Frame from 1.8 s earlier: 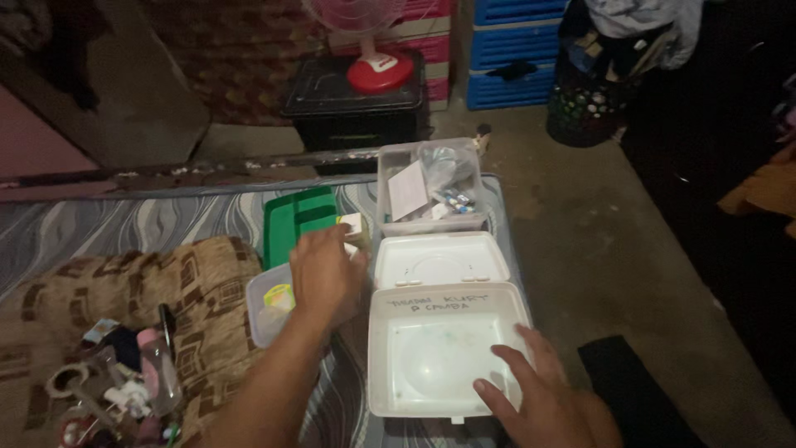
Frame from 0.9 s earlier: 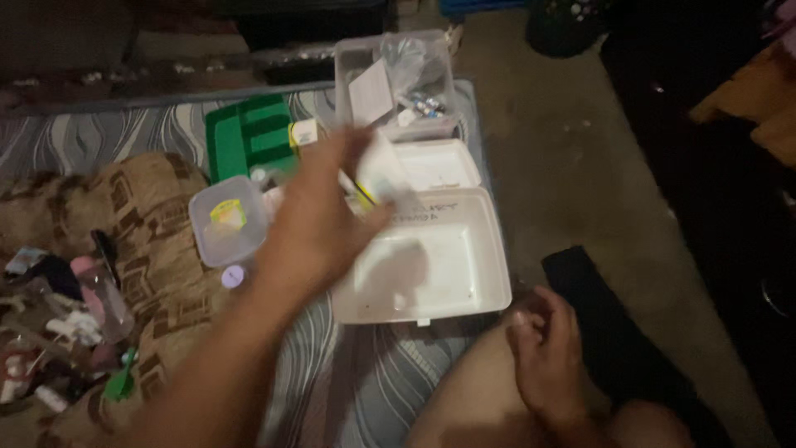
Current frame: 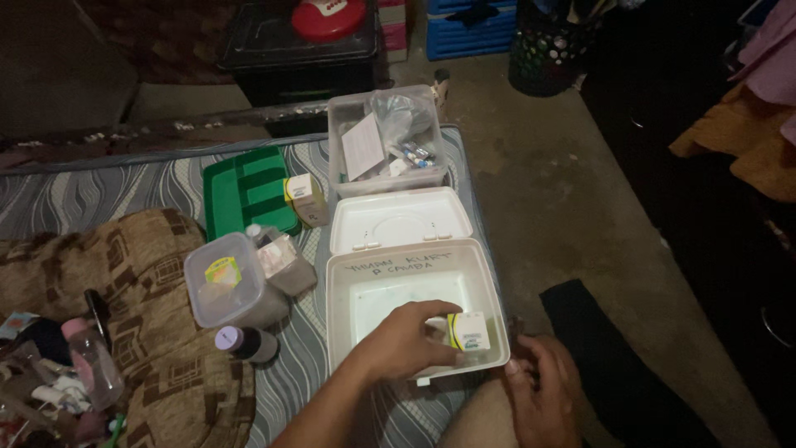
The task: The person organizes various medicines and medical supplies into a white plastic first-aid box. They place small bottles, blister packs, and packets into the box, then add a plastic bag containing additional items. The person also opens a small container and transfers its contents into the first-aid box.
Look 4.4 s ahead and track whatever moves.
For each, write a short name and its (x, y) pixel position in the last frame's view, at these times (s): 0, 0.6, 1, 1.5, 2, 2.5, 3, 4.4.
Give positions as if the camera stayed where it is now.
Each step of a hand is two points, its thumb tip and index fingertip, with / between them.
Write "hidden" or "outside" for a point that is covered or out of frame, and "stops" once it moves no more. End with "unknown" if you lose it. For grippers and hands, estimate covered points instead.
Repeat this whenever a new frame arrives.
white and yellow medicine carton: (305, 199) (305, 199) (310, 199) (311, 199) (426, 273) (461, 291) stops
plastic-wrapped pale box: (286, 265) (286, 265) (286, 265) (286, 265) (286, 265) (286, 265) (286, 265) (418, 312)
left hand: (459, 362)/(458, 312) (429, 309)/(420, 266) (300, 190)/(298, 163) (314, 221)/(301, 192) (430, 297)/(421, 244) (458, 309)/(455, 274) (362, 282)/(352, 246) (398, 323)/(430, 297)
right hand: (512, 363)/(524, 342) (507, 362)/(518, 342) (513, 362)/(524, 342) (515, 357)/(519, 339) (515, 324)/(520, 293) (503, 314)/(497, 285) (499, 316)/(489, 291) (493, 316)/(485, 286)

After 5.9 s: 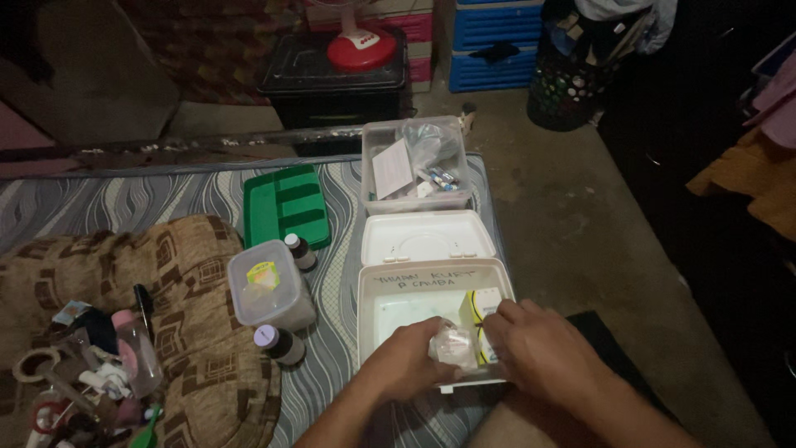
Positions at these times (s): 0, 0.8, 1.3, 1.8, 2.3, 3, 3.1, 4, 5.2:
dark bottle with purple cap: (279, 343) (279, 343) (279, 343) (278, 343) (277, 342) (419, 273) (435, 279) (450, 294) (452, 299)
left hand: (456, 375)/(449, 339) (449, 376)/(443, 326) (448, 379)/(443, 332) (316, 320)/(292, 300) (296, 342)/(266, 335) (433, 282)/(421, 255) (447, 291)/(439, 267) (457, 310)/(452, 277) (297, 253)/(296, 247)
right hand: (504, 360)/(498, 337) (489, 346)/(482, 310) (501, 340)/(478, 298) (487, 333)/(485, 295) (503, 333)/(502, 298) (508, 409)/(506, 404) (507, 401)/(510, 397) (496, 411)/(517, 377) (482, 331)/(496, 292)

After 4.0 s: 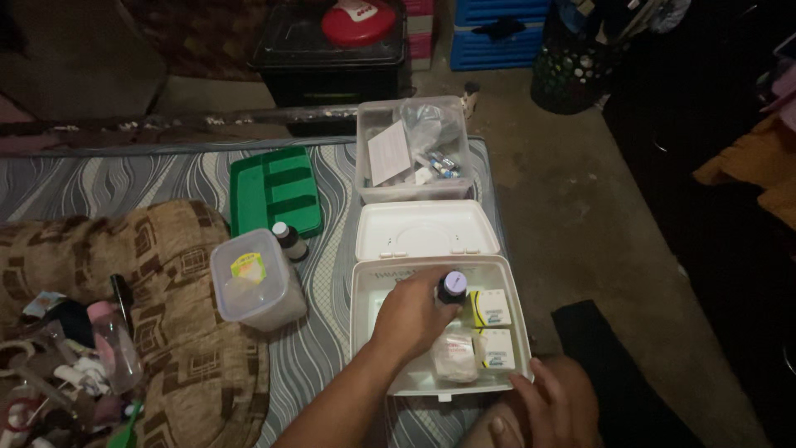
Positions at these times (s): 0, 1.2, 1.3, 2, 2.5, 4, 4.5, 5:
dark bottle with white cap: (290, 240) (302, 251) (302, 251) (388, 292) (448, 323) stops
left hand: (459, 308)/(454, 272) (288, 242)/(288, 236) (290, 244)/(287, 236) (405, 304)/(394, 278) (457, 329)/(451, 304) (427, 174)/(440, 160) (429, 176)/(436, 169) (415, 143)/(426, 134)
right hand: (496, 412)/(519, 377) (485, 332)/(500, 290) (486, 331)/(501, 290) (485, 333)/(500, 291) (484, 331)/(498, 290) (483, 352)/(487, 325) (510, 355)/(508, 335) (492, 356)/(504, 328)

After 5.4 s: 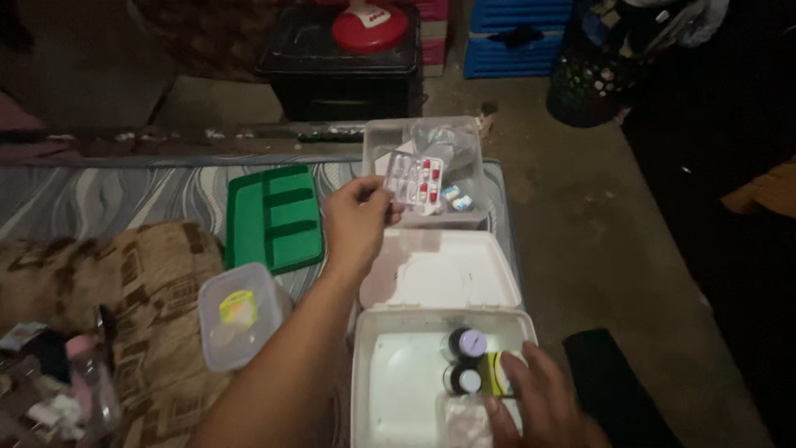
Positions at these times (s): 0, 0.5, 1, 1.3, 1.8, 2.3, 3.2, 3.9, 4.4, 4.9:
red capsule blister pack: (414, 179) (419, 334) (417, 359) (431, 367) (434, 370) (420, 385) stops
blue capsule blister pack: (456, 198) (456, 198) (456, 198) (456, 198) (456, 198) (456, 198) (457, 196) (439, 256) (433, 288) (409, 356)
left hand: (388, 191)/(390, 183) (378, 350)/(384, 337) (405, 375)/(398, 350) (410, 341)/(416, 326) (416, 366)/(420, 348) (383, 353)/(382, 340) (439, 186)/(438, 185) (401, 276)/(398, 259) (391, 317)/(389, 298) (373, 347)/(384, 330)
right hand: (496, 399)/(505, 376) (488, 395)/(505, 354) (489, 392)/(503, 351) (487, 393)/(500, 353) (489, 395)/(501, 357) (485, 398)/(495, 359) (490, 394)/(504, 369) (492, 393)/(501, 352) stops

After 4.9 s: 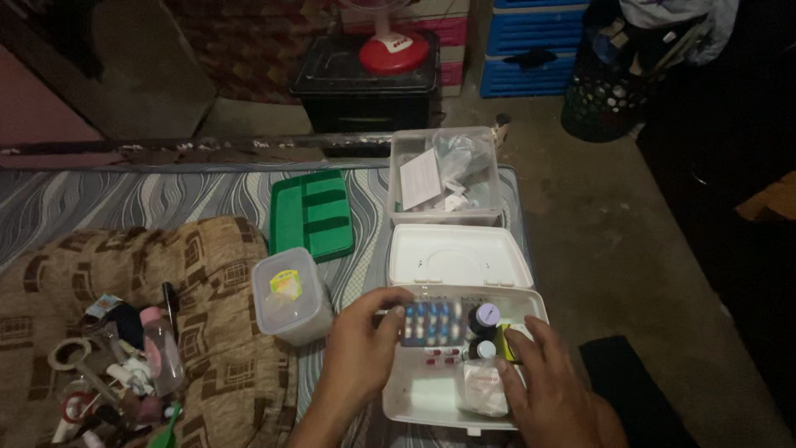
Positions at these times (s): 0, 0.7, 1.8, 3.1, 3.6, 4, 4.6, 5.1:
blue capsule blister pack: (429, 324) (450, 349) (425, 360) stops
left hand: (398, 315)/(408, 303) (441, 326)/(455, 311) (448, 208)/(448, 201) (426, 316)/(450, 290) (433, 318)/(444, 296) (438, 314)/(442, 300) (436, 311)/(438, 288) (376, 285)/(377, 297)
right hand: (505, 365)/(512, 328) (499, 362)/(508, 329) (498, 371)/(508, 343) (495, 366)/(504, 330) (488, 366)/(501, 332) (491, 364)/(502, 331) (495, 373)/(503, 335) (500, 378)/(504, 340)

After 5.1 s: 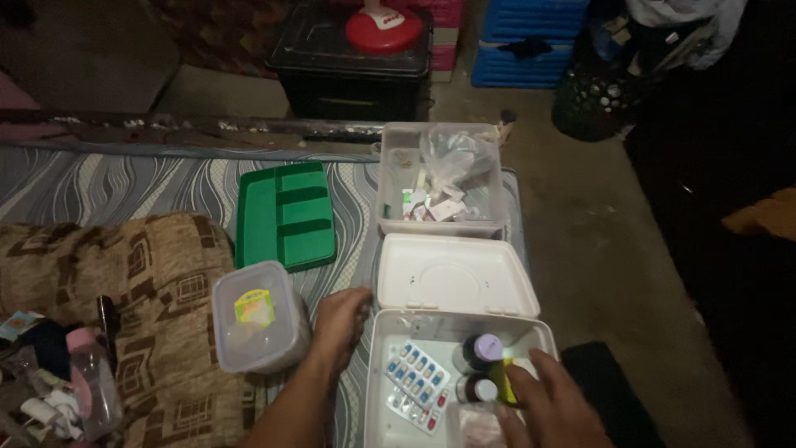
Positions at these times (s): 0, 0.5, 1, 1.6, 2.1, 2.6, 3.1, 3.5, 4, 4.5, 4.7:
small white and green ointment tube: (408, 203) (408, 203) (401, 194) (413, 199) (467, 283) (479, 307) (484, 318) (489, 320) (447, 357) (416, 345) hidden
right hand: (506, 408)/(511, 365) (452, 210)/(452, 200) (411, 194)/(393, 192) (422, 198)/(426, 196) (498, 286)/(492, 273) (520, 316)/(514, 299) (522, 324)/(517, 306) (532, 324)/(527, 308) (440, 359)/(439, 348) (434, 222)/(435, 213) (422, 183)/(420, 179)

